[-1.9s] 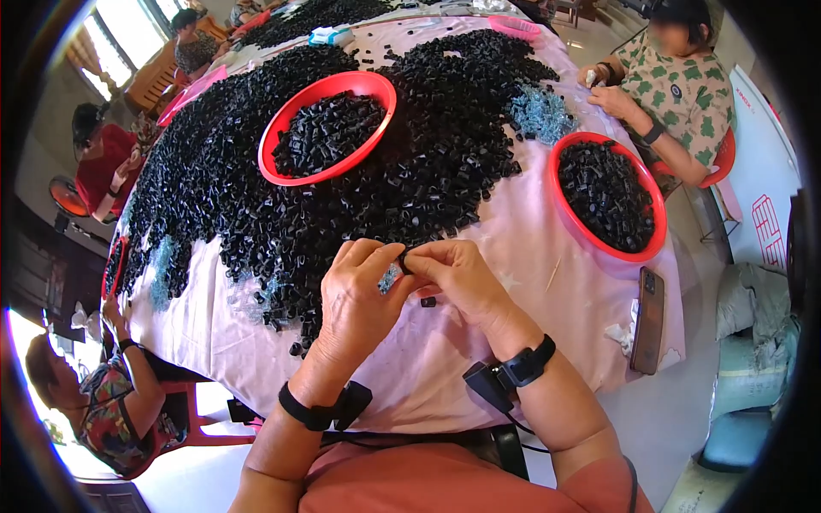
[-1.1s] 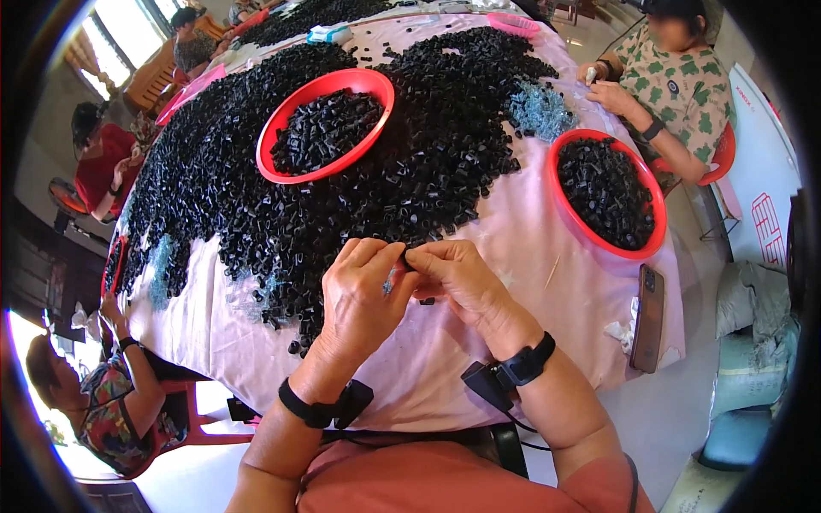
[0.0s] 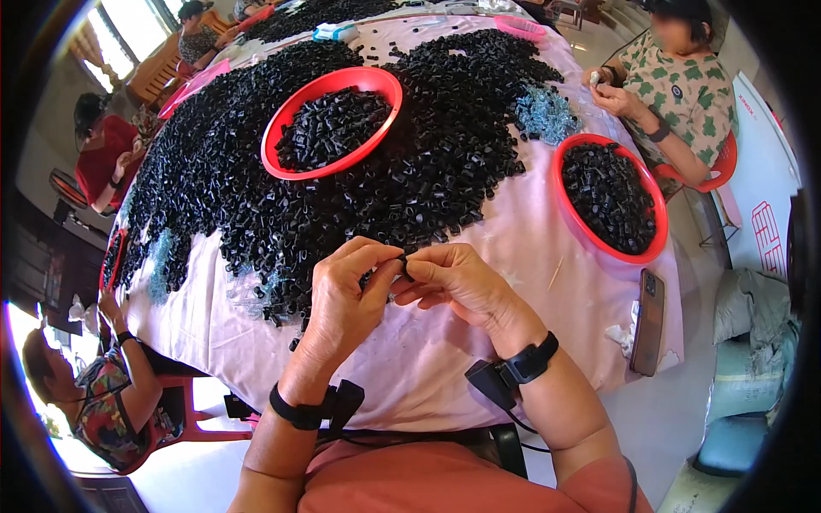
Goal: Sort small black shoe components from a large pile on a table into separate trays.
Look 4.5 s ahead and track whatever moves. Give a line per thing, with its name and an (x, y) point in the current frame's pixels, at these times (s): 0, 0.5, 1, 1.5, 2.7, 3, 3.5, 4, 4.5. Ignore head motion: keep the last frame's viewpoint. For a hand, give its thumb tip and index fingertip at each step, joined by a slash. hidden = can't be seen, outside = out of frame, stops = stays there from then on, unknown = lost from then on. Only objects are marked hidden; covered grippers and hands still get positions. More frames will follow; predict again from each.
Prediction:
left hand: (391, 264)/(395, 255) (409, 279)/(400, 253) (412, 280)/(399, 255) (415, 280)/(401, 255) (420, 285)/(415, 269) (419, 289)/(413, 271) (417, 287)/(412, 268) (420, 284)/(412, 260) (429, 283)/(410, 275)

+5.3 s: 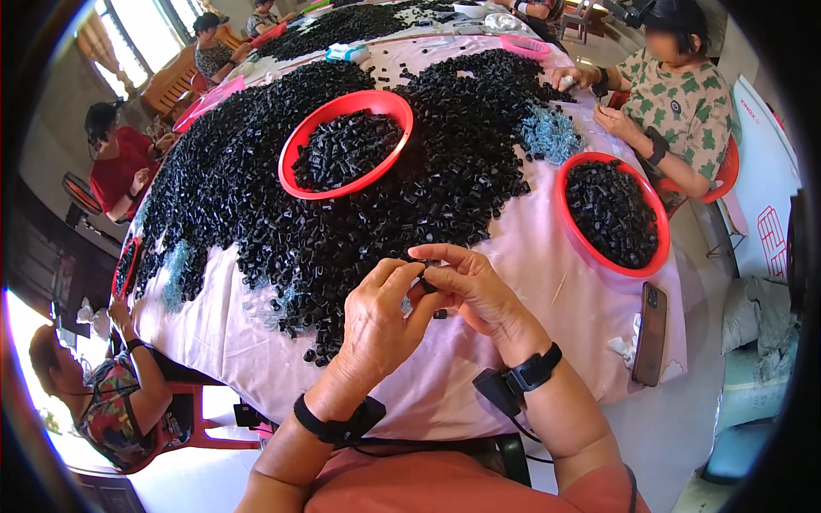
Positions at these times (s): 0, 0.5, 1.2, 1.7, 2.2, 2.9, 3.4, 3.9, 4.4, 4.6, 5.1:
small black plastic clip: (426, 282) (426, 287) (378, 223) hidden hidden hidden hidden hidden hidden hidden hidden
clump of bluish metal springs: (411, 295) (411, 295) (411, 295) (411, 295) (411, 295) (411, 295) (431, 291) (424, 298) (431, 303) stops
left hand: (432, 294)/(422, 268) (430, 298)/(421, 276) (385, 259)/(376, 224) (371, 272)/(372, 261) (390, 284)/(398, 272) (397, 298)/(407, 281) (414, 314)/(431, 306) (386, 309)/(404, 294) (394, 312)/(415, 300) (389, 308)/(407, 298) (386, 308)/(400, 299)
right hand: (427, 271)/(412, 253) (431, 258)/(420, 253) (450, 241)/(437, 244) (473, 226)/(461, 226) (468, 229)/(454, 231) (438, 254)/(428, 252) (446, 246)/(435, 245) (448, 247)/(437, 251) (446, 248)/(436, 248) (448, 246)/(436, 244) (438, 273)/(424, 269)

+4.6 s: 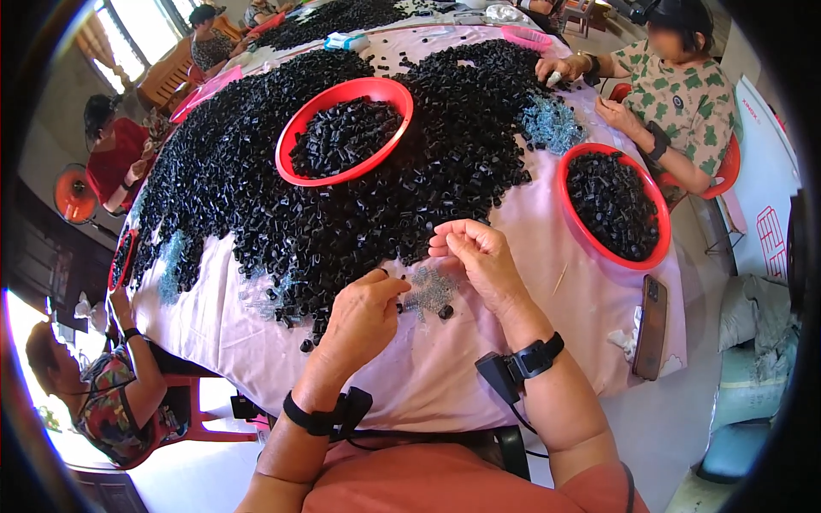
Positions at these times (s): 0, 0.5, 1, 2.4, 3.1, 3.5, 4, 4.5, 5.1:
small black plastic shell: hidden hidden hidden (392, 279) (390, 250) (405, 259) (417, 258) (423, 247) (445, 230)
left hand: (388, 297)/(406, 286) (384, 297)/(398, 287) (376, 292)/(386, 286) (386, 287)/(389, 278) (383, 257)/(384, 243) (397, 266)/(398, 252) (387, 272)/(391, 264) (387, 300)/(395, 293) (401, 314)/(401, 302)
right hand: (448, 234)/(436, 232) (438, 261)/(423, 257) (432, 268)/(421, 260) (434, 252)/(423, 233) (420, 256)/(400, 249) (414, 256)/(404, 264) (423, 254)/(411, 249) (430, 248)/(419, 240) (444, 232)/(442, 224)

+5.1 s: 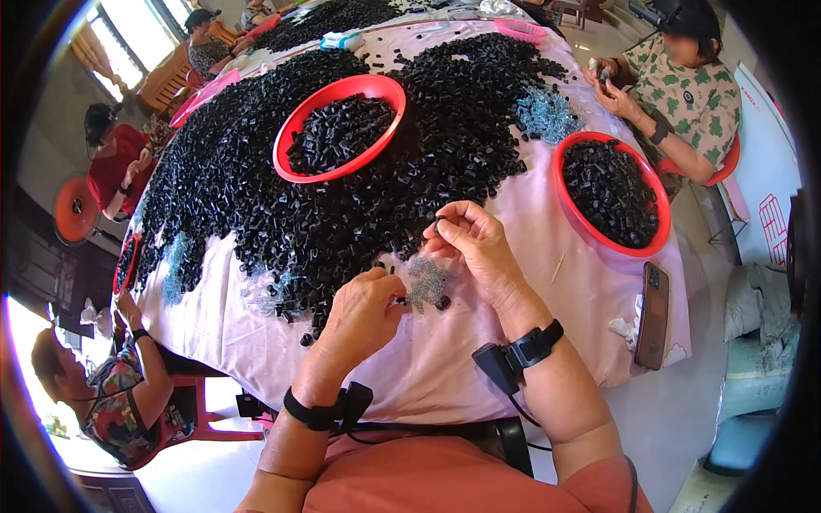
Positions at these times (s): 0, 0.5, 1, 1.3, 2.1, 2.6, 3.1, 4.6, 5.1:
left hand: (399, 306)/(399, 295) (417, 320)/(424, 311) (417, 306)/(429, 298) (423, 313)/(441, 303) (444, 319)/(460, 300) (444, 317)/(460, 303) (425, 313)/(439, 282) (403, 288)/(409, 265) (401, 292)/(411, 286)

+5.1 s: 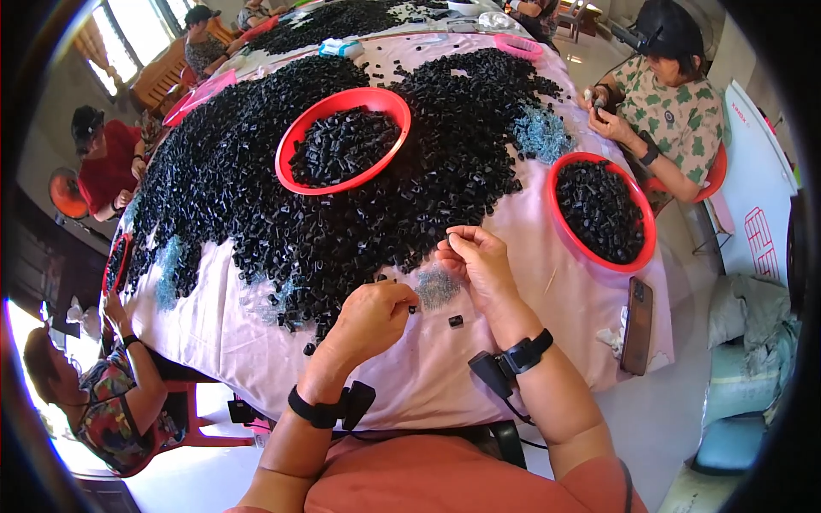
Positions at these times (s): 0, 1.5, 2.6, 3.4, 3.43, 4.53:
small black plastic shell: (450, 240) (433, 255) (414, 283) (426, 268) stops
tiny black plastic piece: (412, 309) (405, 296) (394, 282) (403, 321) stops
left hand: (403, 303)/(411, 297) (401, 299)/(408, 286) (392, 290)/(393, 277) (371, 298)/(371, 292) stops
right hand: (449, 235)/(447, 232) (433, 261)/(428, 249) (417, 292)/(408, 273) (426, 271)/(428, 263) (426, 271)/(429, 263) (431, 262)/(431, 260)

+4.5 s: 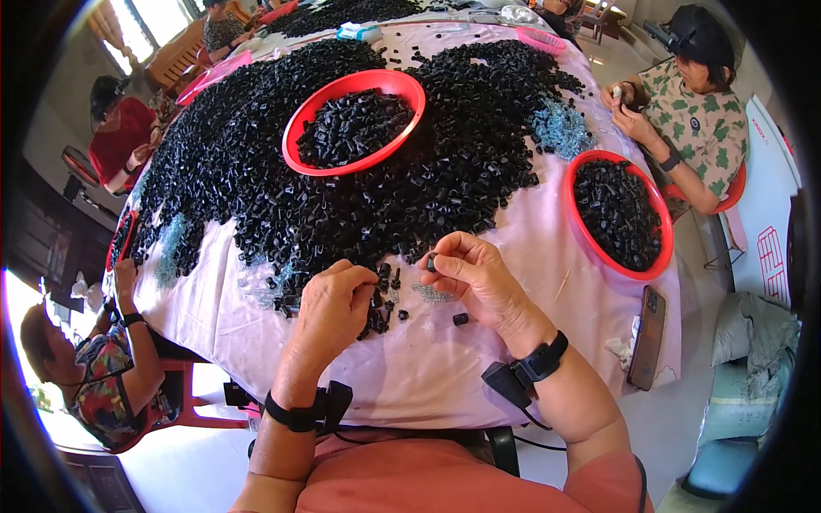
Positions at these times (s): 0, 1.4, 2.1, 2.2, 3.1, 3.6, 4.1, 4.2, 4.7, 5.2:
small black plastic shell: (431, 263) (422, 267) (424, 263) (425, 261) (437, 250) (435, 251) (444, 246) (445, 244) (449, 239) (456, 234)
left hand: (369, 289)/(372, 282) (385, 278)/(389, 268) (396, 299)/(397, 288) (395, 299)/(395, 289) (396, 318)/(402, 312) (407, 322)/(408, 317) (405, 314)/(406, 311) (405, 313)/(406, 310) (395, 267)/(403, 260) (401, 253)/(409, 237)
right hand: (437, 254)/(438, 252) (425, 269)/(418, 257) (428, 267)/(422, 256) (429, 266)/(423, 254) (438, 257)/(435, 243) (438, 257)/(433, 244) (449, 244)/(444, 234) (450, 242)/(446, 234) (454, 239)/(449, 228) (461, 232)/(457, 221)

